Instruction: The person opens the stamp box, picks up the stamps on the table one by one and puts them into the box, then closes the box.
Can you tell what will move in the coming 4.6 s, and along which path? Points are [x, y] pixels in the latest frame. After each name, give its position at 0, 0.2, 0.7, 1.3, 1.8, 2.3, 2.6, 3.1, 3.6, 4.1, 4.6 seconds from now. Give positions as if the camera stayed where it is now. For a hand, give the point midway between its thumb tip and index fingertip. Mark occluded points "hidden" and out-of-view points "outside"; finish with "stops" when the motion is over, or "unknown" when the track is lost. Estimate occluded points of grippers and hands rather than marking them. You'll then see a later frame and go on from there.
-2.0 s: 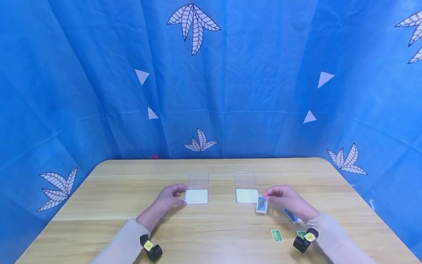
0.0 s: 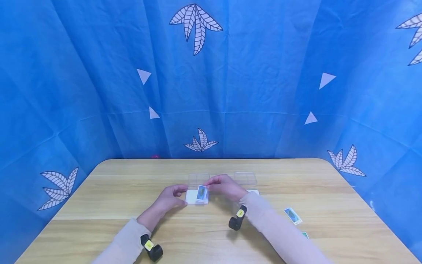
blue postage stamp: [202, 193] [197, 192] [193, 191] [192, 192] stops
right hand: [202, 187] [198, 187] [194, 187] [193, 187] [193, 187] [193, 187] [194, 188] [193, 187] [193, 188] [193, 187] [200, 187]

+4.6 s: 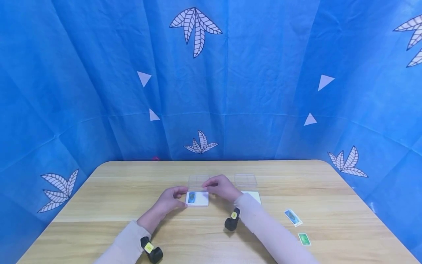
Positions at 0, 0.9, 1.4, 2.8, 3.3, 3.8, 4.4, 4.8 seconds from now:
right hand: [200, 189] [228, 194] [257, 201] [291, 212] [290, 213] stops

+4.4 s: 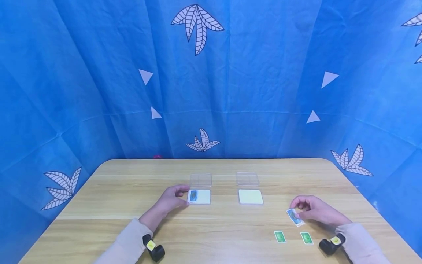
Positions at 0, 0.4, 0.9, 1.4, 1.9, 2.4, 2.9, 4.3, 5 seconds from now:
blue postage stamp: [295, 217] [296, 217] [294, 217] [287, 212] [277, 206] [252, 201] [229, 198] [205, 193] [204, 194]
right hand: [292, 214] [293, 213] [291, 212] [285, 206] [276, 200] [252, 196] [230, 192] [206, 188] [205, 188]

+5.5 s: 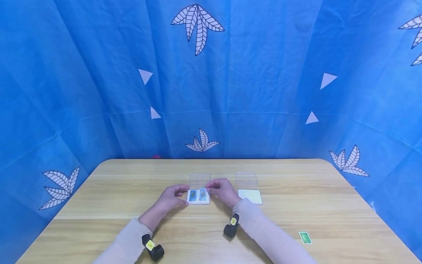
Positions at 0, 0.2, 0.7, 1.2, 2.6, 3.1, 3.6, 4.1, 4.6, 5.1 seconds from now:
left hand: [186, 196] [186, 196] [186, 196] [186, 196] [192, 189] [207, 190] [222, 191] [233, 193] [240, 195] [240, 195]
right hand: [204, 190] [203, 190] [204, 190] [204, 189] [239, 190] [260, 200] [270, 211] [275, 220] [279, 228] [279, 232]

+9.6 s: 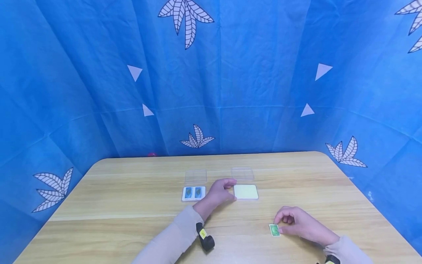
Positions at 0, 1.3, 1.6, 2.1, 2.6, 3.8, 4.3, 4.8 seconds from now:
green postage stamp: [274, 230] [275, 230] [274, 229] [272, 224] [265, 215] [249, 190] [242, 189] [240, 192]
right hand: [276, 229] [275, 229] [274, 226] [272, 222] [265, 212] [250, 187] [243, 186] [240, 188]

